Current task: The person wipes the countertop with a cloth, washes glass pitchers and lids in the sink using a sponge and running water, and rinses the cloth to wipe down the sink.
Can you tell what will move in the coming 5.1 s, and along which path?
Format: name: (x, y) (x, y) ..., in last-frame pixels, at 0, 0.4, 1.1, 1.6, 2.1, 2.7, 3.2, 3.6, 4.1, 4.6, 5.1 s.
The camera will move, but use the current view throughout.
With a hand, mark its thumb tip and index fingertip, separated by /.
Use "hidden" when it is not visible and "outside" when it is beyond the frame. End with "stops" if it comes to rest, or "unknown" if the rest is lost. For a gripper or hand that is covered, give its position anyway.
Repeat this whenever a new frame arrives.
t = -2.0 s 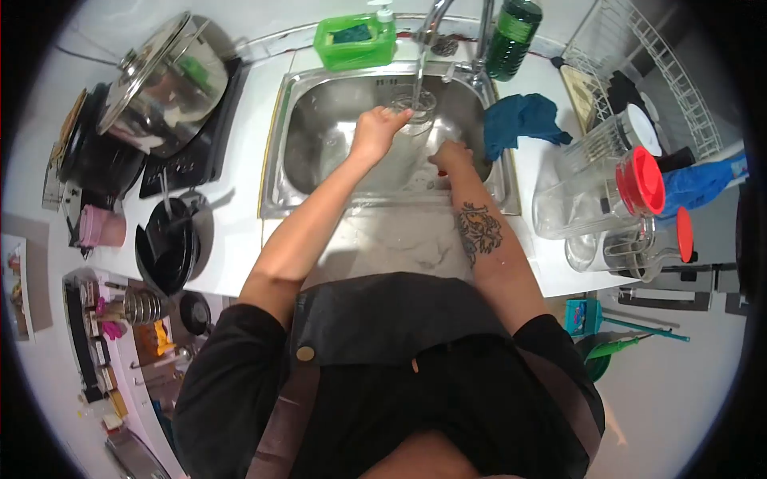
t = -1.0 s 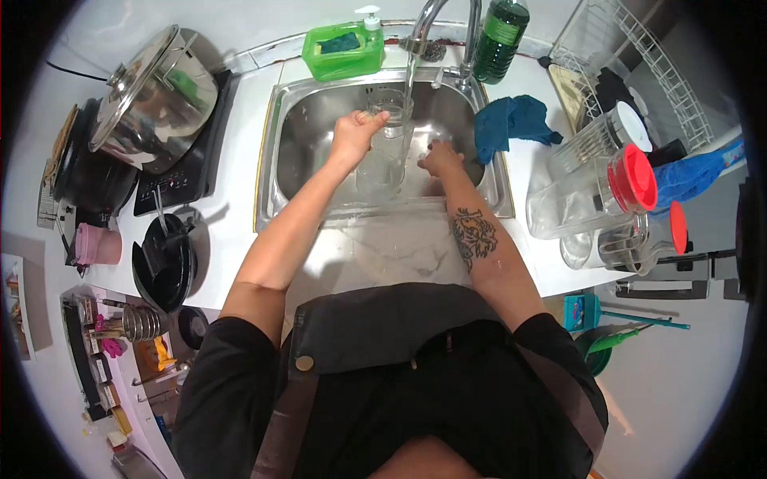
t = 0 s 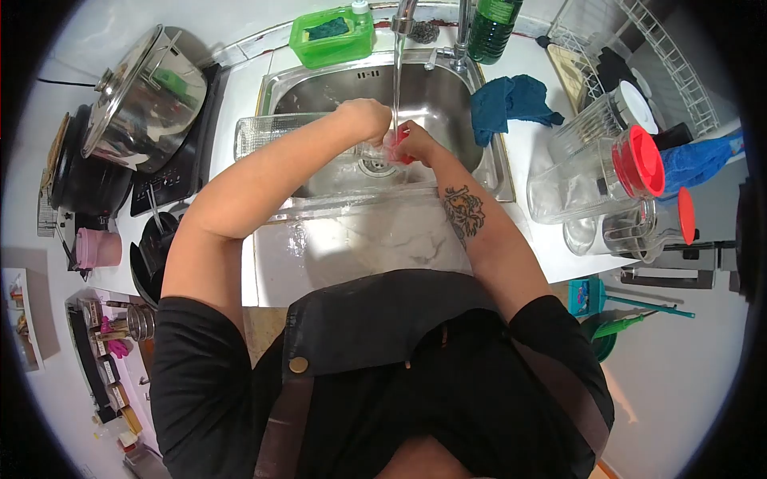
ribbed glass pitcher: (294, 134) (284, 127) (258, 136) (243, 134) (313, 157) (415, 112) (548, 65) (549, 88) (551, 77) stops
red pitcher lid: (399, 147) (405, 142) (401, 159) (398, 152) (347, 92) (444, 16) (581, 7) (586, 50) (586, 33) stops
teal cloth: (509, 104) (509, 104) (509, 104) (509, 104) (509, 104) (509, 107) (458, 149) (514, 217) (452, 173) (391, 125) (394, 127)
left hand: (374, 148)/(373, 129) (363, 146)/(366, 132) (346, 150)/(349, 131) (336, 140)/(329, 115) (322, 122)/(288, 130) (391, 45)/(357, 69) (581, 21)/(558, 24) (584, 45)/(562, 43) (525, 73)/(502, 66) (355, 91)/(377, 96) (381, 87)/(387, 93)
right hand: (390, 157)/(395, 133) (409, 161)/(410, 135) (391, 151)/(395, 151) (390, 172)/(395, 136) (320, 112)/(338, 61) (492, 75)/(526, 74) (464, 146)/(478, 133) (501, 237)/(523, 209) (450, 144)/(454, 121) (394, 113)/(398, 105) (395, 101)/(390, 112)

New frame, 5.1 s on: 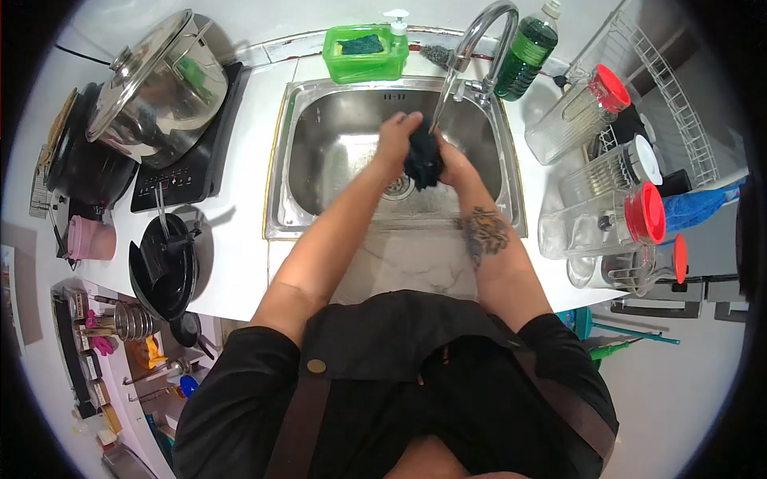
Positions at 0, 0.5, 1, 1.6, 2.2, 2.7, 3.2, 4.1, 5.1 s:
teal cloth: (423, 156) (426, 160) (427, 142) (427, 150) (423, 131) (407, 142) (401, 139) (382, 129) (386, 148)
left hand: (417, 115)/(421, 121) (418, 133)/(419, 147) (445, 137)/(440, 120) (436, 163)/(427, 108) (423, 100)/(422, 102) (419, 125)/(414, 123) (417, 130)/(402, 98) (390, 131)/(376, 126) (381, 121)/(363, 112)
right hand: (425, 130)/(416, 139) (426, 127)/(429, 133) (440, 124)/(425, 140) (409, 134)/(420, 120) (457, 128)/(413, 138) (390, 157)/(391, 150) (389, 146)/(380, 139) (359, 167)/(361, 158) (384, 146)/(379, 141)

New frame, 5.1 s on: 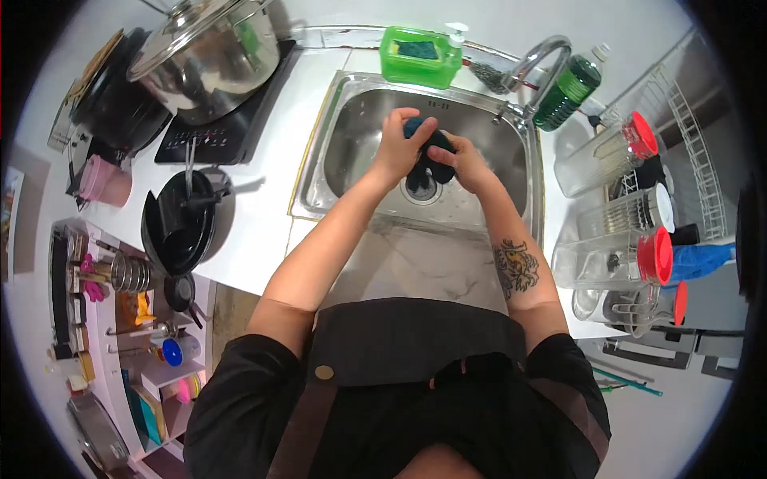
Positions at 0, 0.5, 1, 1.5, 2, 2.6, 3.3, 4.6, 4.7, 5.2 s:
teal cloth: (429, 151) (336, 77) (315, 82) (277, 224) (526, 139) (449, 210) (439, 126) (384, 145) (413, 147) (400, 189)
left hand: (431, 124)/(414, 112) (256, 320)/(257, 314) (272, 330)/(273, 327) (267, 260)/(260, 249) (281, 271)/(279, 264) (288, 274)/(288, 266) (289, 271)/(285, 258) stops
right hand: (428, 149)/(422, 143) (326, 95)/(338, 80) (316, 97)/(321, 84) (279, 253)/(265, 238) (523, 149)/(524, 138) (445, 224)/(452, 217) (429, 116)/(448, 116) (400, 156)/(395, 152) (432, 157)/(428, 152) (398, 184)/(389, 176)

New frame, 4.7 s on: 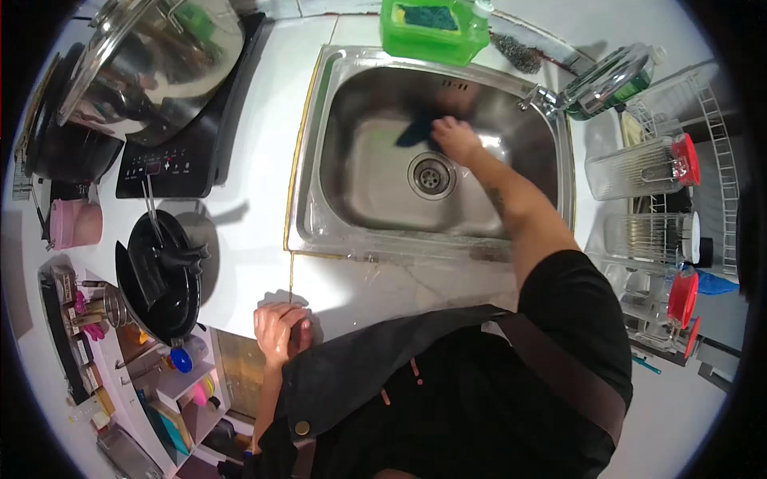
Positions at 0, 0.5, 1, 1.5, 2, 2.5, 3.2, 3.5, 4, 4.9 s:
teal cloth: (421, 131) (414, 193) (362, 233) (459, 176) (436, 188) (428, 191) (453, 190) (460, 190) (470, 182) (492, 148)
left hand: (304, 319)/(302, 312) (303, 321)/(299, 314) (306, 326)/(302, 318) (449, 192)/(437, 189) (439, 202)/(427, 194) (431, 208)/(422, 191) (465, 200)/(444, 182) (472, 205)/(454, 185) (482, 192)/(470, 174) (515, 112)/(505, 101)
right hand: (444, 143)/(438, 137) (412, 188)/(398, 176) (358, 247)/(355, 231) (499, 117)/(492, 106) (519, 104)/(533, 103) (487, 137)/(473, 127) (549, 138)/(542, 121) (509, 139)/(500, 128) (546, 119)/(550, 107) (521, 136)/(479, 139)

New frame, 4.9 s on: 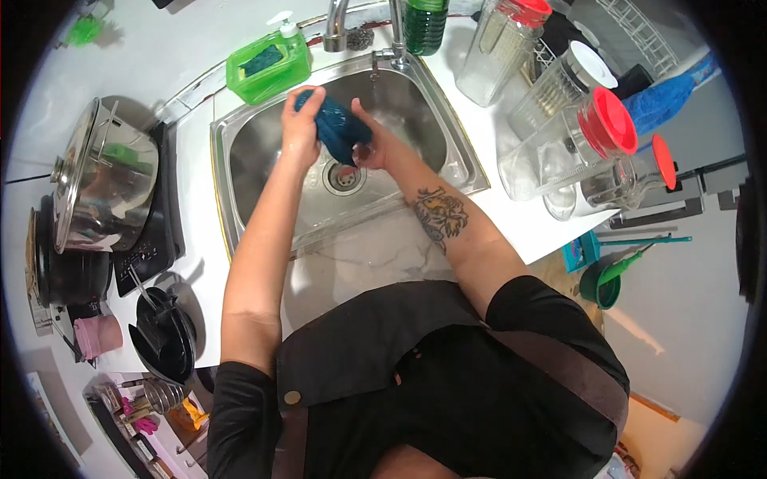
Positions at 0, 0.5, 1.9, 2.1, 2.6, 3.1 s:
teal cloth: (337, 126) (317, 136) (336, 137) (316, 135) (320, 117) (332, 101)
left hand: (322, 90)/(316, 87) (327, 104)/(314, 105) (336, 94)/(336, 103) (268, 97)/(361, 95) (337, 85)/(325, 98) (339, 97)/(334, 101)
right hand: (358, 101)/(338, 125) (301, 157)/(302, 146) (318, 148)/(326, 149) (305, 127)/(296, 155) (306, 149)/(307, 139) (329, 138)/(336, 132)

